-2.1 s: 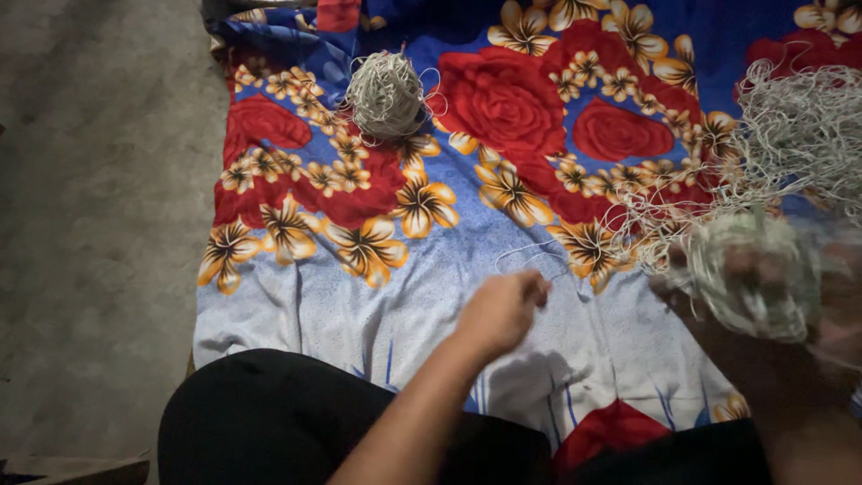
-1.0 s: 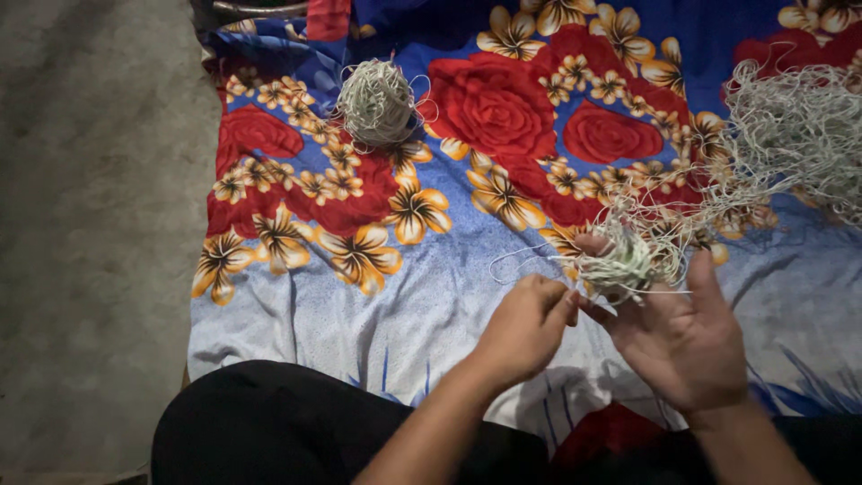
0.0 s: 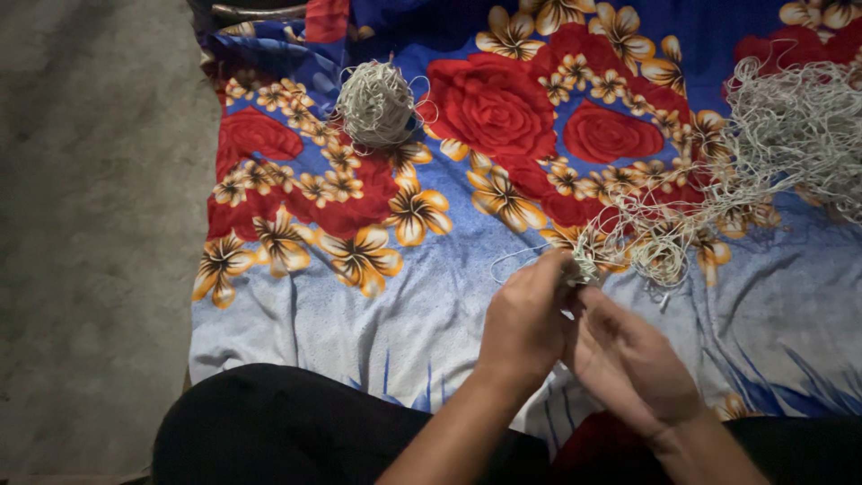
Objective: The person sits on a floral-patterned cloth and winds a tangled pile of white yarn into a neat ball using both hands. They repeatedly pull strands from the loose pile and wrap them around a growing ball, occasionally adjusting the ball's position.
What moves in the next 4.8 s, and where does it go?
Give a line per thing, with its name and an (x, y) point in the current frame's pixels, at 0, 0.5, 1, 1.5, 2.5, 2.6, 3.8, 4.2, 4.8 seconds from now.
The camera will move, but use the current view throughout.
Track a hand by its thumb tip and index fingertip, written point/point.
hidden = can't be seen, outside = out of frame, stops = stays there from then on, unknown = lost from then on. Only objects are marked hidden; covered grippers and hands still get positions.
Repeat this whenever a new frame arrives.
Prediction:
small white yarn ball: (583, 261) (596, 270) (586, 299) (580, 294) (581, 303) (583, 303) (571, 304) (554, 287) (552, 297)
left hand: (572, 300)/(567, 260) (593, 299)/(569, 249) (596, 344)/(602, 277) (599, 333)/(590, 269) (606, 334)/(577, 276) (608, 338)/(584, 284) (605, 341)/(573, 274) (595, 318)/(560, 268) (572, 330)/(533, 250)
right hand: (595, 291)/(550, 276) (593, 307)/(577, 289) (600, 334)/(558, 303) (591, 336)/(561, 301) (593, 326)/(568, 319) (599, 331)/(571, 321) (581, 332)/(564, 325) (601, 311)/(575, 301) (587, 310)/(565, 286)

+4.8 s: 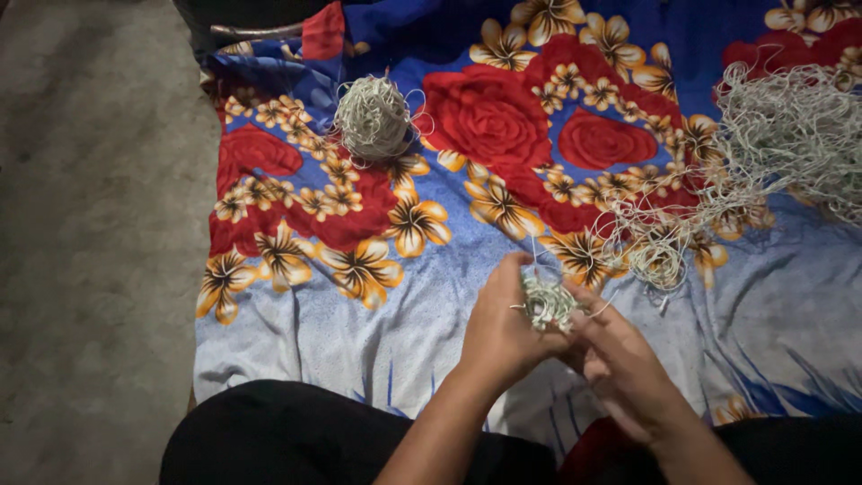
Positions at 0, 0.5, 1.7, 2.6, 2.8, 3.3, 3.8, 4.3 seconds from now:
small white yarn ball: (548, 302) (510, 290) (447, 118) (438, 133) stops
small loose loop of white yarn: (656, 263) (656, 263) (656, 263) (656, 263) (656, 263) (610, 287) (553, 305) (532, 340)
tangled pile of white yarn: (795, 135) (795, 135) (795, 135) (795, 135) (795, 135) (795, 135) (795, 135) outside
left hand: (570, 334)/(528, 256) (411, 224)/(377, 206) (387, 189)/(385, 180) (619, 314)/(612, 293) (617, 330)/(611, 289) (607, 313)/(588, 279) (531, 319)/(540, 290) (528, 349)/(537, 343)
right hand: (584, 314)/(562, 290) (559, 297)/(531, 287) (463, 128)/(486, 132) (656, 302)/(658, 279) (623, 307)/(633, 284) (619, 297)/(605, 304) (637, 302)/(626, 296) (703, 248)/(665, 249)

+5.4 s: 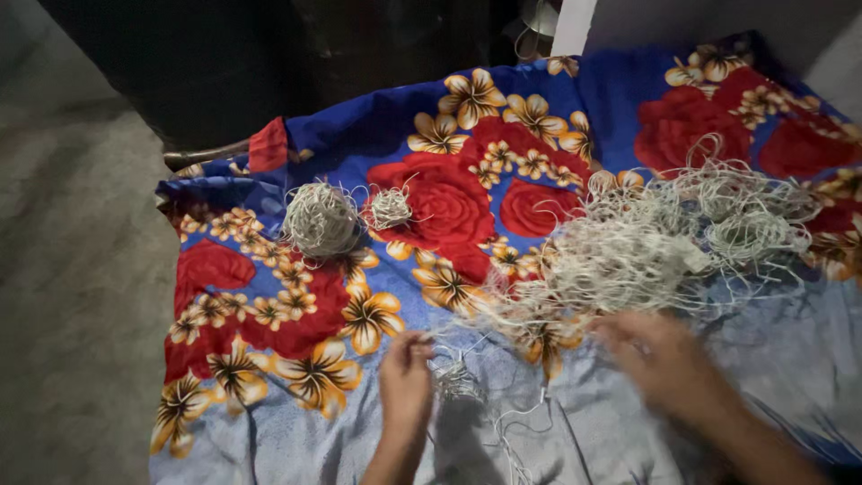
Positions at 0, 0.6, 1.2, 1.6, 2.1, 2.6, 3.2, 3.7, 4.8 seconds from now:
tangled pile of white yarn: (633, 249) (603, 259) stops
large coil of white yarn: (752, 236) (747, 240) (794, 252) (842, 212) (605, 311) (613, 350) (481, 400) (551, 443) (604, 421)
white plastic adapter block: (690, 256) (690, 256) (707, 268) (689, 243) (570, 447) (464, 379) (464, 346) (400, 323) (237, 306)
left hand: (418, 346)/(427, 337) (434, 362)/(417, 339) (466, 371)/(463, 351) (476, 373)/(471, 357) (582, 451)/(538, 337) (480, 397)/(455, 339) (453, 364)/(451, 340) (404, 340)/(373, 322) (199, 327)/(207, 307)
right hand: (608, 338)/(600, 329) (725, 265)/(770, 237) (791, 255)/(834, 234) outside/(854, 216) (631, 303)/(584, 298) (653, 315)/(624, 304) (615, 337)/(609, 301) (524, 414)/(523, 391) (685, 353)/(668, 341)

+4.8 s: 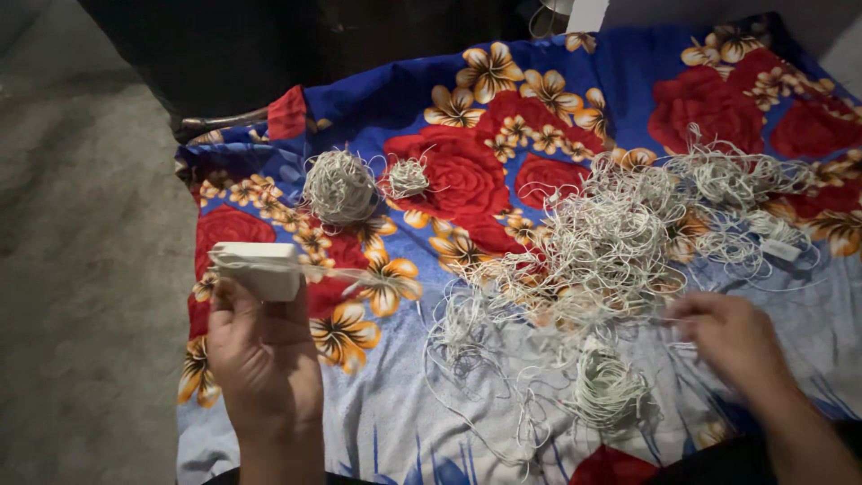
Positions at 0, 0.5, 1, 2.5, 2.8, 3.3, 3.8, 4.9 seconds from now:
white plastic adapter block: (259, 269) (335, 264) (332, 268) (466, 282) (476, 292) (498, 299) (499, 343) (378, 271)
left hand: (232, 281)/(238, 264) (299, 277)/(288, 254) (314, 277)/(292, 259) (461, 304)/(444, 292) (465, 304)/(446, 287) (462, 296)/(468, 275) (500, 346)/(498, 339) (343, 281)/(363, 263)
right hand: (685, 331)/(669, 319) (642, 311)/(622, 273) (498, 358)/(502, 384) (513, 315)/(497, 349) (517, 323)/(512, 360) (537, 329)/(537, 356) (530, 323)/(561, 344) (531, 425)/(510, 381)

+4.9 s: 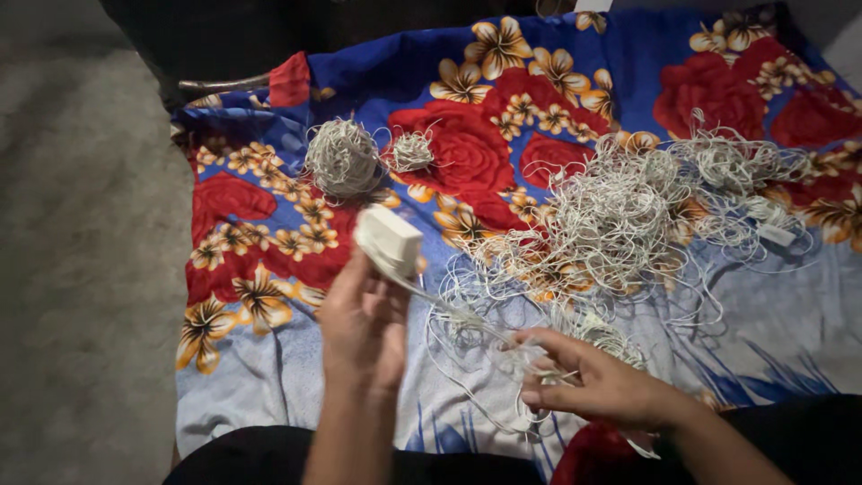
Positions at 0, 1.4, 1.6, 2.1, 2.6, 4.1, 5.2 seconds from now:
large coil of white yarn: (603, 350) (603, 350) (603, 350) (603, 350) (603, 350) (592, 356) (578, 389)
white plastic adapter block: (388, 241) (405, 236) (403, 246) (504, 308) (485, 292) (495, 303) (475, 292)
left hand: (353, 249)/(372, 233) (369, 241)/(375, 228) (381, 238)/(374, 226) (470, 290)/(490, 270) (484, 281)/(468, 273) (485, 285)/(474, 284) (477, 287)/(461, 281)
right hand: (532, 396)/(511, 356) (460, 304)/(457, 334) (522, 317)/(531, 356) (572, 295)/(580, 318) (547, 304)/(558, 342) (514, 359)/(522, 387) (547, 354)/(562, 371)

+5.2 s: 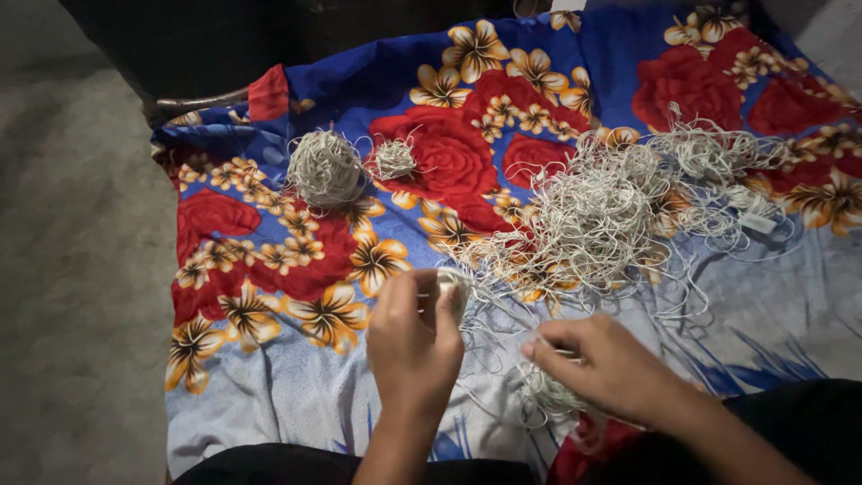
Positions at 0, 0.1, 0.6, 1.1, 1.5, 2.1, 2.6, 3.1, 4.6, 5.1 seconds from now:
large coil of white yarn: (555, 385) (548, 394) (584, 360) (605, 339) (622, 340) stops
white plastic adapter block: (451, 294) (458, 289) (386, 262) (394, 253) (437, 272) (458, 292) (480, 304) (472, 287) (464, 298) (439, 283)
left hand: (453, 289)/(437, 284) (453, 282)/(438, 279) (355, 273)/(368, 242) (363, 263)/(379, 235) (401, 275)/(406, 249) (418, 285)/(431, 262) (474, 308)/(460, 296) (429, 285)/(438, 274) (447, 286)/(437, 283) (400, 279)/(427, 266)
right hand: (528, 351)/(545, 366) (510, 371)/(540, 390) (544, 347)/(547, 351) (624, 368)/(609, 288) (416, 353)/(412, 339) (536, 307)/(548, 345) (511, 310)/(517, 336) (507, 356)/(505, 378) (497, 372)/(493, 403) (523, 358)/(532, 387)

